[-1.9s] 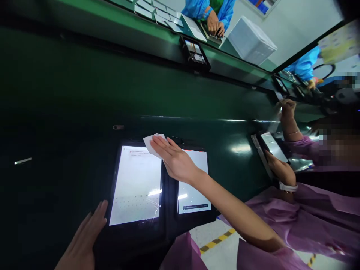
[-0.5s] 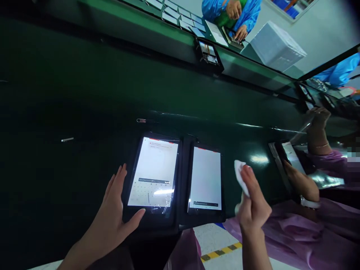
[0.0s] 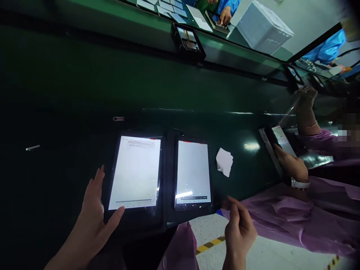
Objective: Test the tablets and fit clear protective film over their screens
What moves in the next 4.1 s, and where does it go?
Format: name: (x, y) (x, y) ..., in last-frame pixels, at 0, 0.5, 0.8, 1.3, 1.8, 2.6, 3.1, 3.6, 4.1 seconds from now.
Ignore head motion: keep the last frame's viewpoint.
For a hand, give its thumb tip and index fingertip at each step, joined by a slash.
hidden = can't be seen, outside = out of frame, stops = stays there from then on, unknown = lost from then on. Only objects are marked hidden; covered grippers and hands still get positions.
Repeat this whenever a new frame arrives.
clear protective film: (193, 173) (193, 173) (193, 173) (194, 172) (196, 176) (190, 176) (195, 176) (201, 126) (199, 120)
left hand: (119, 201)/(99, 172) (142, 148)/(158, 125) (197, 125)/(192, 131) (210, 133)/(190, 133) (219, 135)/(202, 143) (193, 138)/(195, 139) (195, 139)/(197, 142) (190, 137)/(191, 139) (189, 138)/(188, 140)
right hand: (233, 205)/(228, 199) (209, 216)/(202, 229) (213, 211)/(201, 211) (223, 213)/(202, 205) (217, 213)/(199, 215) (222, 203)/(208, 212) (220, 203)/(213, 208) (222, 106)/(220, 111) (235, 112)/(225, 111)

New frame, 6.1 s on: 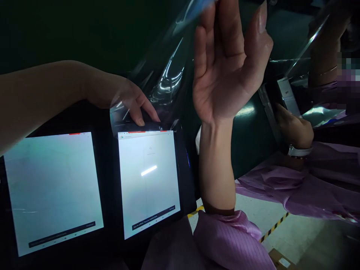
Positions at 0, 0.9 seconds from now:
clear protective film: (163, 71) (174, 75)
left hand: (144, 124)/(152, 123) (144, 129)/(159, 127)
right hand: (255, 19)/(244, 5) (238, 55)/(230, 40)

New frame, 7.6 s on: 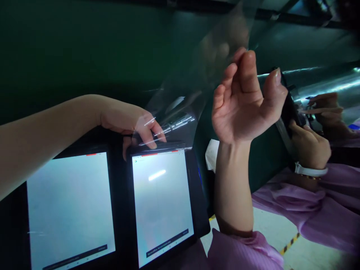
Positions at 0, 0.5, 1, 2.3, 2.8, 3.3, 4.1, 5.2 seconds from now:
black tablet with lit screen: (163, 205) (165, 209) (167, 213) (164, 213) (164, 211) (164, 212) (163, 210) (164, 215)
clear protective film: (188, 86) (199, 109) (202, 110) hidden (186, 149) (178, 124) (170, 127) (163, 111)
right hand: (280, 70)/(245, 60) (293, 68)/(256, 60) (300, 71)/(270, 56) unknown

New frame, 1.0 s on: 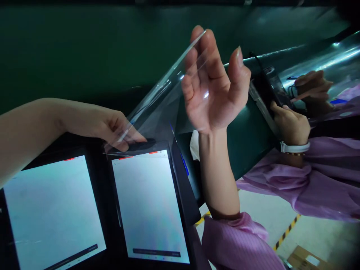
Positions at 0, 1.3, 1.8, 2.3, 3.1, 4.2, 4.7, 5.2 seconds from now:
black tablet with lit screen: (149, 207) (146, 207) (148, 206) (148, 207) (149, 205) (149, 210) (142, 211) (131, 251)
clear protective film: (163, 101) (118, 169) (157, 142) (147, 118) (144, 123) (141, 109) (128, 116) (113, 140)
left hand: (134, 151)/(142, 149) (131, 157)/(144, 155) (128, 157)/(143, 152) (125, 159)/(143, 153) (126, 159)/(140, 152) (115, 163)/(135, 146) (99, 174)/(128, 144) (78, 195)/(118, 160)

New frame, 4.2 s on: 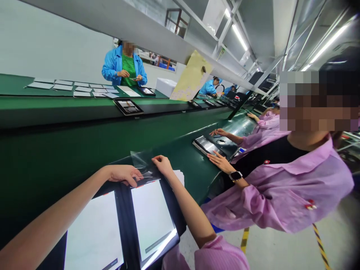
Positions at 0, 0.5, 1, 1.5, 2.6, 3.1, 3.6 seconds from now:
black tablet with lit screen: (154, 221) (151, 217) (146, 243) (148, 248) (148, 249) (148, 246) (145, 236)
clear protective film: (143, 164) (143, 165) (137, 176) (137, 181) (138, 183) (140, 183) (139, 180)
left hand: (136, 188)/(143, 182) (134, 189)/(140, 181) (127, 198)/(134, 192) (130, 196)/(135, 192) (131, 198)/(136, 196) (130, 197)/(136, 193) (125, 199)/(132, 196)
right hand: (152, 157)/(154, 158) (180, 213)/(173, 217) (175, 239)/(175, 263) (177, 239)/(169, 264) (174, 238)/(170, 254) (177, 241)/(171, 251) (176, 247)/(169, 248)

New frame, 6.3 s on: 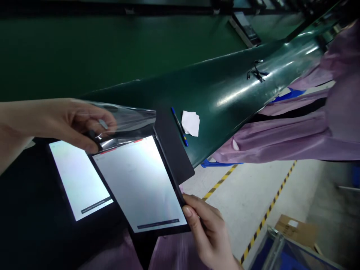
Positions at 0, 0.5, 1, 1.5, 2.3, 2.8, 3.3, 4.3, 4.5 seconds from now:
black tablet with lit screen: (141, 185) (139, 201) (138, 207) (139, 207) (157, 162) (157, 162) (157, 162) (160, 154) (160, 152)
clear protective film: hidden (139, 123) (139, 123) (139, 122) (150, 120) (158, 161) (158, 160) (160, 153) (161, 152)
right hand: (184, 213)/(175, 201) (179, 203)/(174, 217) (181, 203)/(180, 214) (186, 200)/(183, 211) (189, 164)/(185, 155) (208, 161)/(203, 152) (153, 112)/(147, 115) (123, 116)/(127, 115) (123, 114)/(126, 116)

